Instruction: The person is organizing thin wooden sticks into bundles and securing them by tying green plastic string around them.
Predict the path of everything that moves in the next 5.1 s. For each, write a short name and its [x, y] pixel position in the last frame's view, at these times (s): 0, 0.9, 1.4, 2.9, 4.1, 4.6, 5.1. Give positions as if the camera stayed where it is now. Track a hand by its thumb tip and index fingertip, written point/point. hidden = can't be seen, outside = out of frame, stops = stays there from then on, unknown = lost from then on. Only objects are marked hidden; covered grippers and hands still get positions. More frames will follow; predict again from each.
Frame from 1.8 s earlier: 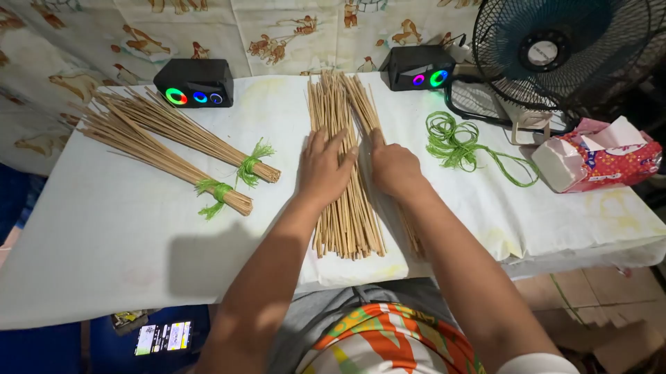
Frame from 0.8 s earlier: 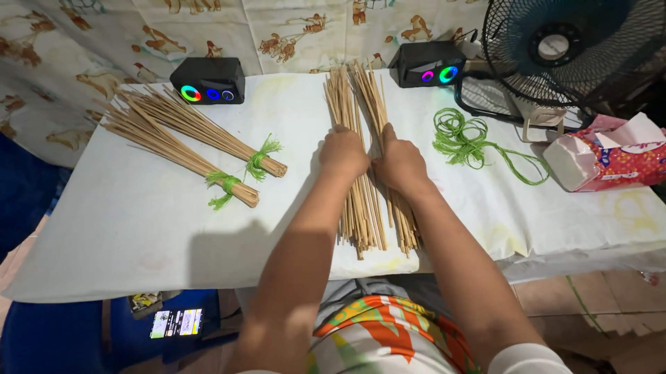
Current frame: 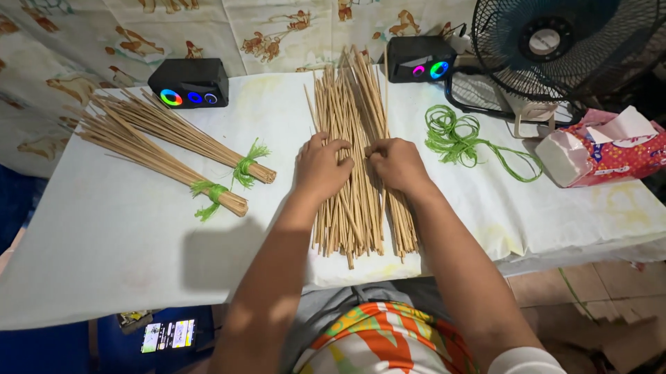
left hand: [349, 158]/[347, 148] [352, 164]/[351, 150] [351, 163]/[348, 153] [337, 155]/[325, 124] [353, 160]/[345, 141] [352, 158]/[353, 143] [345, 159]/[349, 148]
right hand: [375, 159]/[370, 155] [368, 166]/[369, 154] [369, 165]/[374, 150] [373, 164]/[375, 128] [371, 162]/[371, 135] [365, 154]/[366, 148] [365, 168]/[368, 149]

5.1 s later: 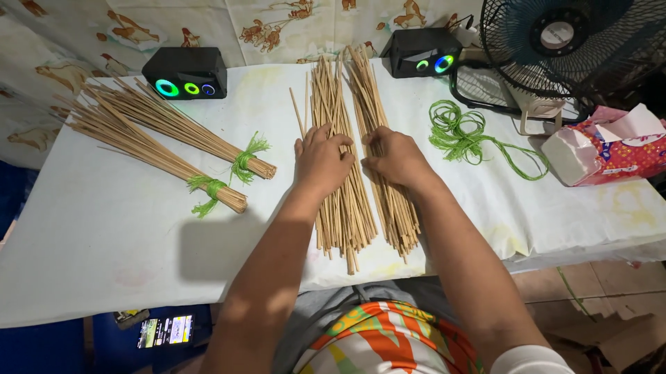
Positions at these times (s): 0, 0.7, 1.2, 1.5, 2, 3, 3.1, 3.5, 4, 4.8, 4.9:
bunch of thin wooden sticks: [384, 154] [384, 154] [381, 156] [378, 156] [379, 154] [382, 154] [382, 154] [381, 156] [385, 154] [426, 120] [428, 120]
left hand: [348, 154]/[351, 143] [352, 157]/[350, 146] [354, 153]/[319, 121] [341, 145]/[317, 122] [334, 146]/[320, 119] [332, 145]/[319, 119] [334, 146]/[319, 121] [354, 140]/[324, 112] [348, 151]/[332, 120] [347, 147]/[331, 122] [348, 129]/[333, 110]
right hand: [367, 163]/[370, 144] [373, 159]/[369, 141] [363, 158]/[376, 122] [371, 155]/[379, 122] [372, 155]/[378, 122] [372, 155]/[381, 122] [372, 155]/[381, 122] [369, 156]/[381, 122] [382, 158]/[381, 119] [420, 128]/[419, 88] [420, 131]/[422, 83]

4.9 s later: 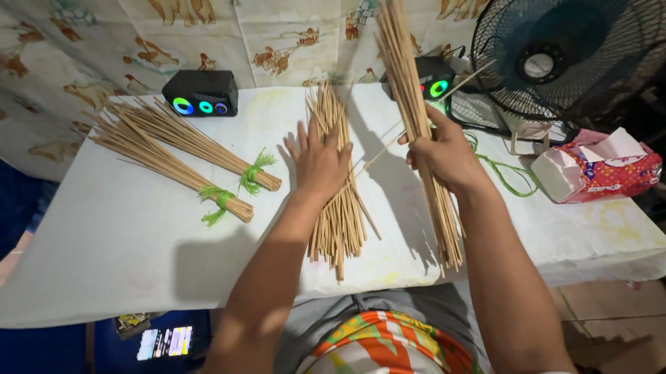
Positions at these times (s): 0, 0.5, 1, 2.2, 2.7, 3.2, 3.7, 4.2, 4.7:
bunch of thin wooden sticks: [421, 137] [433, 110] [434, 95] [437, 88] [441, 83] [446, 83] [441, 79] [354, 91] [349, 98]
left hand: [349, 144]/[336, 127] [386, 127]/[395, 137] [407, 121]/[413, 100] [426, 160]/[416, 150] [419, 158]/[417, 158] [419, 161]/[421, 162] [422, 167]/[420, 171] [389, 127]/[397, 132] [393, 146]/[392, 147]
right hand: [414, 146]/[416, 104] [416, 115]/[441, 61] [412, 104]/[467, 56] [378, 120]/[392, 115] [397, 105]/[409, 106] [399, 103]/[411, 78] [392, 108]/[395, 96] [505, 88]/[500, 85] [441, 140]/[440, 134]

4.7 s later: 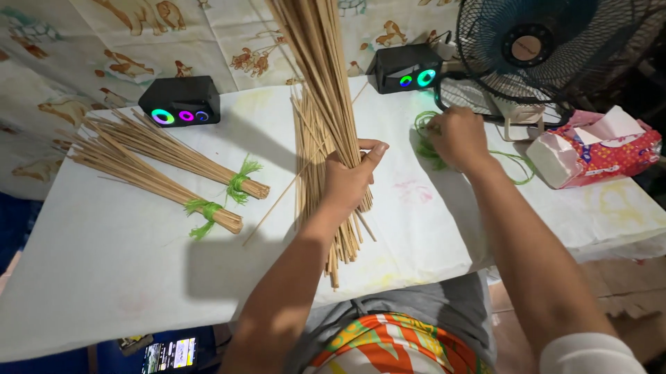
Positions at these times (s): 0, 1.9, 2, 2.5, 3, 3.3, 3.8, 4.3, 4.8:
bunch of thin wooden sticks: [332, 99] [265, 106] [285, 106] [298, 114] [306, 113] [298, 112] [280, 109] [222, 186] [293, 223]
green plastic string: [431, 133] [391, 197] [405, 220] [382, 192] hidden hidden hidden [375, 160] [382, 181]
left hand: [381, 146]/[380, 146] [311, 127]/[317, 131] [326, 131]/[331, 135] [340, 131]/[347, 133] [338, 133]/[358, 167] [356, 147]/[358, 184] [387, 177]/[391, 140] [328, 196]/[326, 197] [380, 213]/[369, 208]

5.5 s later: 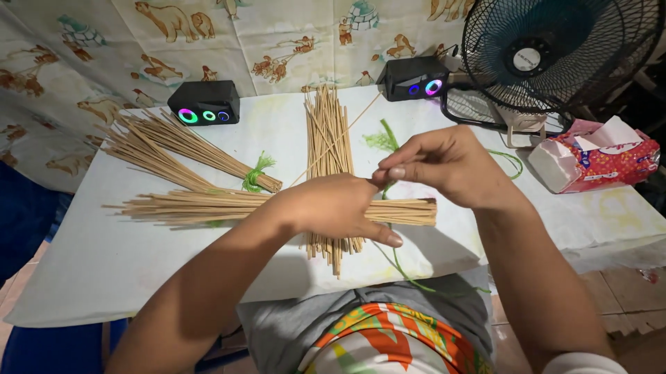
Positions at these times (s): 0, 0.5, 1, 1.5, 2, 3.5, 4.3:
bunch of thin wooden sticks: [276, 209] [287, 201] [258, 175] [241, 176] [247, 168] [256, 167] [258, 173]
green plastic string: [385, 193] [377, 183] [381, 196] [367, 187] [367, 186] [417, 173] [374, 177]
left hand: [403, 241]/[371, 206] [391, 202]/[380, 186] [348, 188]/[347, 188] [341, 172]/[338, 179] [342, 166]/[337, 177] [394, 167]/[396, 174] [352, 157]/[356, 130]
right hand: [388, 179]/[380, 164] [436, 180]/[441, 144] [404, 183]/[405, 186] [401, 218]/[398, 218] [400, 216]/[398, 217] [419, 209]/[416, 209] [405, 225]/[395, 222]

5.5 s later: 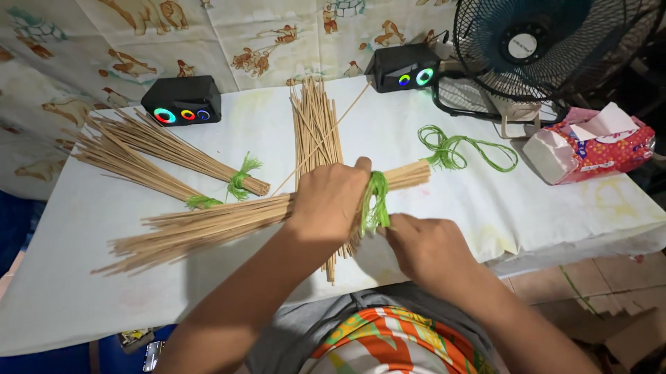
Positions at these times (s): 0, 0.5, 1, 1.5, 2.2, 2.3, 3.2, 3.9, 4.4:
bunch of thin wooden sticks: [271, 212] [251, 213] [315, 264] [351, 254] [339, 262] [339, 262] [341, 255] [333, 250] [336, 252]
green plastic string: [377, 192] [367, 189] [417, 196] [390, 172] [377, 164] [381, 169] [345, 153] [360, 157] [365, 156]
left hand: [357, 191]/[357, 181] [350, 185]/[349, 178] [406, 203]/[395, 182] [397, 165]/[397, 186] [377, 163]/[379, 165] [380, 167]/[386, 168] [358, 147]/[375, 145] [349, 145]/[352, 162] [359, 149]/[369, 158]
right hand: [391, 229]/[394, 234] [395, 211]/[395, 213] [430, 166]/[423, 184] [406, 138]/[404, 161] [378, 134]/[375, 151] [376, 137]/[375, 152] [362, 172]/[363, 169] [364, 156]/[363, 158] [367, 158]/[364, 154]

